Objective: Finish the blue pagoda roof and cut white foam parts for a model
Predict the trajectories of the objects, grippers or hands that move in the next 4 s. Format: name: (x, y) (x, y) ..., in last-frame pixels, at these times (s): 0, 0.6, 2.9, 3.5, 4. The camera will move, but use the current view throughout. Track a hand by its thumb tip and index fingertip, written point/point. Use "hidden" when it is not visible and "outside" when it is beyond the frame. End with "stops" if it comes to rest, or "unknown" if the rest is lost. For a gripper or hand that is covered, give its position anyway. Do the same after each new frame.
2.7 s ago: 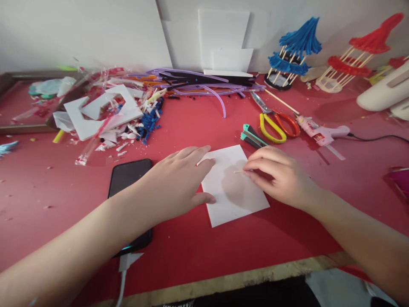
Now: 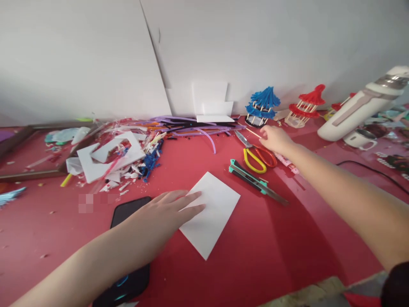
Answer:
white foam square sheet: (208, 211) (208, 211) hidden (229, 229) (229, 230)
long wooden stick: (258, 135) (244, 137) (228, 214) stops
left hand: (159, 223)/(206, 209) (204, 238)/(190, 206) unknown
right hand: (258, 138)/(259, 134) (250, 150)/(255, 149) (233, 226)/(223, 224) stops

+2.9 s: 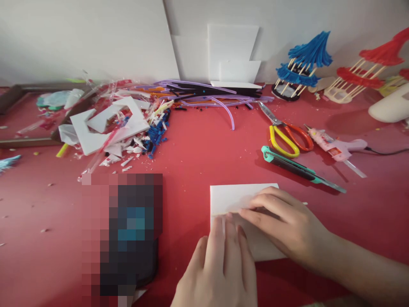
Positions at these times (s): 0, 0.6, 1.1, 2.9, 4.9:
green and black utility knife: (299, 169) (299, 169) (299, 169) (299, 169) (339, 181)
right hand: (256, 219)/(242, 214) (256, 222)/(240, 214) (256, 218)/(243, 215) (262, 216)/(253, 218) (313, 178)/(305, 171)

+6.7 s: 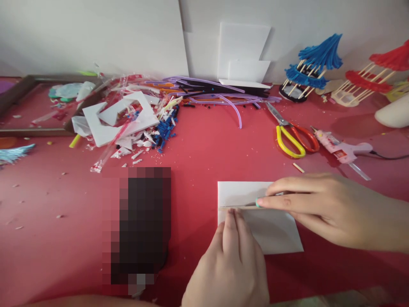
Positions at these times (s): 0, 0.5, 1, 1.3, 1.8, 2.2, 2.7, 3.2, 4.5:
green and black utility knife: (266, 200) (263, 202) (266, 201) (267, 201) (272, 201) (276, 201) (280, 199) (276, 202) (301, 202)
right hand: (291, 204)/(259, 206) (291, 202)/(257, 208) (296, 202)/(259, 207) (299, 201)/(262, 207) (307, 201)/(267, 208) (312, 201)/(271, 207) (316, 202)/(276, 204) (309, 203)/(273, 206) (337, 206)/(301, 208)

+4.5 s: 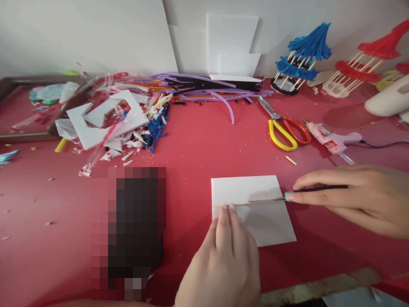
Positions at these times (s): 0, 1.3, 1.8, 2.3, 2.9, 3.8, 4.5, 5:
white foam square sheet: (249, 211) (252, 226) (239, 230) stops
long wooden stick: (258, 202) (249, 200) (237, 196) (230, 197) stops
green and black utility knife: (294, 194) (295, 190) (283, 199) (274, 223) (282, 220) stops
left hand: (246, 250)/(243, 222) (263, 265)/(265, 238) (256, 259)/(259, 239) (253, 248)/(253, 217) (251, 250)/(251, 218) (249, 244)/(249, 216) stops
right hand: (326, 196)/(293, 200) (292, 189)/(281, 188) (285, 194)/(268, 195) (287, 201)/(264, 199) (295, 198)/(271, 198) stops

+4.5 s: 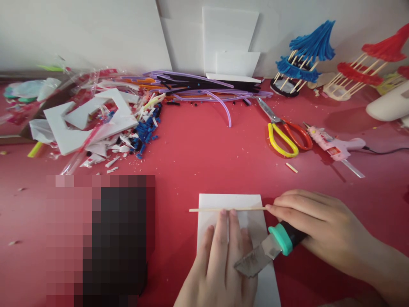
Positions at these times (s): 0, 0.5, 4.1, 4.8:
white foam square sheet: (235, 249) (234, 249) (234, 248) (234, 232)
green and black utility knife: (284, 238) (283, 238) hidden (301, 241)
left hand: (247, 266)/(248, 232) (246, 266)/(247, 232) (246, 269)/(246, 234) (260, 284)/(249, 230)

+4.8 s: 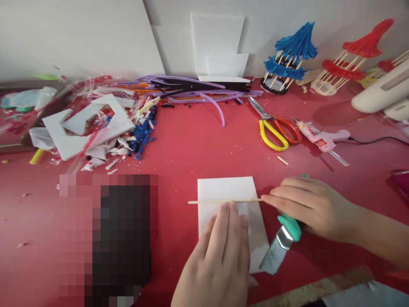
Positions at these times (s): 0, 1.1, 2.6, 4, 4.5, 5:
left hand: (256, 268)/(244, 220) (237, 257)/(243, 226) (242, 259)/(243, 227) (240, 257)/(243, 226) (238, 256)/(244, 227) (244, 257)/(243, 226)
right hand: (285, 202)/(265, 200) (279, 205)/(261, 199) (279, 205)/(260, 200) (278, 204)/(260, 199) (279, 204)/(260, 199) (277, 204)/(260, 194)

